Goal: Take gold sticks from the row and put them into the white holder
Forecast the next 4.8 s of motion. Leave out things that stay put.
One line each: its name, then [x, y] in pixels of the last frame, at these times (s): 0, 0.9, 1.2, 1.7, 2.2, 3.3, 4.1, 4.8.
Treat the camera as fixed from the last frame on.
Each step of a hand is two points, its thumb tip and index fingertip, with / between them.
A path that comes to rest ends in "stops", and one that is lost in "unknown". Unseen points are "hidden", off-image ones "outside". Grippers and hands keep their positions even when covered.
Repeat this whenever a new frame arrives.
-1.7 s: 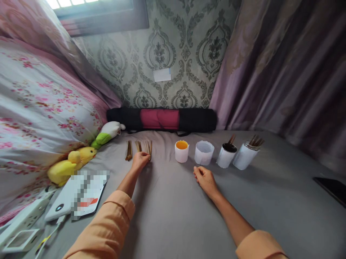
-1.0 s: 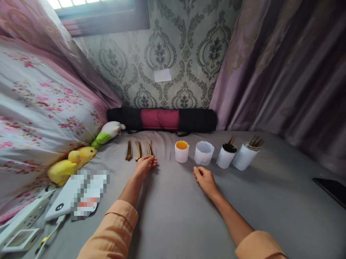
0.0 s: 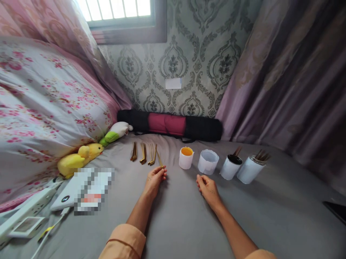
gold stick with bent end: [160, 160] [168, 169] [169, 167] [171, 166] [177, 164] [190, 167] [195, 177] [197, 175]
left hand: [166, 170]/[166, 166] [175, 182]/[175, 177] [176, 182]/[176, 177] [178, 183]/[179, 177] [179, 185]/[182, 178] [184, 191]/[190, 187] [186, 195]/[192, 191] [187, 194]/[191, 193]

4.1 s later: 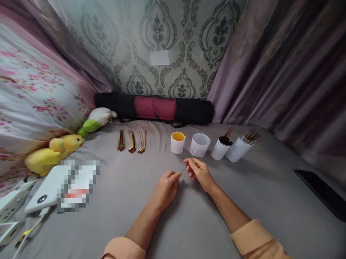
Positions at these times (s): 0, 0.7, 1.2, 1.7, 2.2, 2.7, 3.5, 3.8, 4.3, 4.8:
gold stick with bent end: [188, 161] [190, 160] [190, 160] [190, 163] [197, 165] [198, 169] stops
left hand: [179, 179]/[184, 175] [179, 178]/[184, 177] [182, 179]/[182, 175] [182, 179]/[184, 178] [190, 187]/[192, 182] [193, 192]/[194, 186] [194, 193]/[195, 187] [194, 193]/[195, 188] [193, 192]/[194, 186] [191, 191]/[194, 187]
right hand: [191, 160]/[184, 163] [190, 161]/[185, 163] [190, 160]/[186, 163] [191, 161]/[187, 163] [199, 163]/[193, 168] [200, 166]/[195, 170] [207, 148]/[201, 152] [210, 145]/[204, 149] [209, 144]/[206, 148] [213, 143]/[210, 148]

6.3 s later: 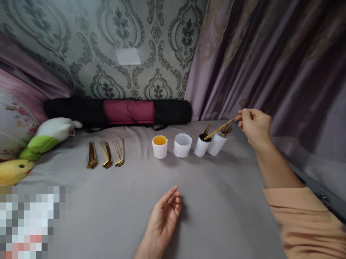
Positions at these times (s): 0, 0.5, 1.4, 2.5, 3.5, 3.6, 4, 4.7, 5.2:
gold stick with bent end: [220, 128] [217, 129] [210, 132] [206, 135] [205, 132] [205, 132] [205, 132] [205, 132] hidden
left hand: [175, 194]/[176, 188] [174, 193]/[176, 188] [174, 194]/[175, 188] [174, 193]/[175, 188] [173, 195]/[175, 192] [170, 197]/[171, 193] [161, 198]/[164, 193] [159, 195]/[161, 190] [145, 186]/[145, 183]
right hand: [244, 110]/[238, 112] [234, 111]/[229, 113] [217, 123]/[213, 125] [211, 127]/[207, 129] [213, 132]/[208, 132] [205, 139]/[200, 138] [172, 163]/[171, 168] [174, 164]/[173, 169] [174, 165]/[172, 169]

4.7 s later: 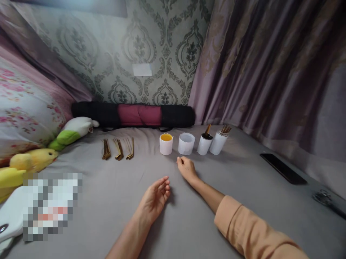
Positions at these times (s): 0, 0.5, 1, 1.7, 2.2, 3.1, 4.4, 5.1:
left hand: [166, 181]/[167, 178] [153, 173]/[153, 172] [133, 163]/[133, 162] [133, 154]/[130, 151] [133, 154]/[132, 150] [132, 154]/[133, 152] [133, 151]/[133, 151] [142, 154]/[142, 153]

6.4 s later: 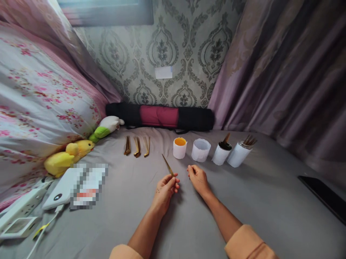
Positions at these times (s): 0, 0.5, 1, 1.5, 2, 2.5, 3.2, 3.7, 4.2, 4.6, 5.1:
gold stick with bent end: [169, 167] [170, 166] [170, 164] [174, 160] [184, 163] [188, 166] [188, 166] [189, 166] [191, 166] stops
left hand: [177, 178]/[178, 174] [177, 178]/[179, 174] [178, 178]/[179, 175] [177, 182]/[181, 175] [177, 186]/[182, 179] [176, 187]/[183, 179] [176, 185]/[181, 180] [176, 183]/[179, 179] [177, 180]/[180, 179] [180, 182]/[184, 182] [183, 185]/[187, 183]

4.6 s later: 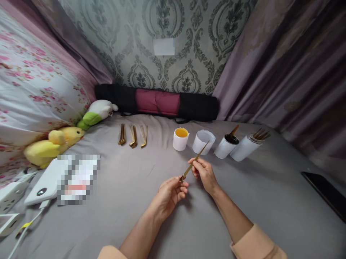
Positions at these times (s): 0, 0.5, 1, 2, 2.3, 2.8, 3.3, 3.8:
gold stick with bent end: [192, 163] [196, 162] [198, 166] [200, 168] [200, 168] [202, 169] [203, 170] [206, 169]
left hand: [181, 178]/[185, 178] [185, 182]/[189, 179] [189, 187]/[192, 182] [191, 189]/[194, 184] [191, 190]/[194, 185] [191, 190]/[195, 186] [191, 189]/[194, 186] [189, 188]/[192, 184]
right hand: [195, 162]/[190, 163] [196, 163]/[191, 166] [199, 166]/[194, 169] [212, 152]/[204, 154] [218, 147]/[209, 150] [220, 147]/[212, 149] [223, 149]/[216, 152] [228, 147]/[222, 151]

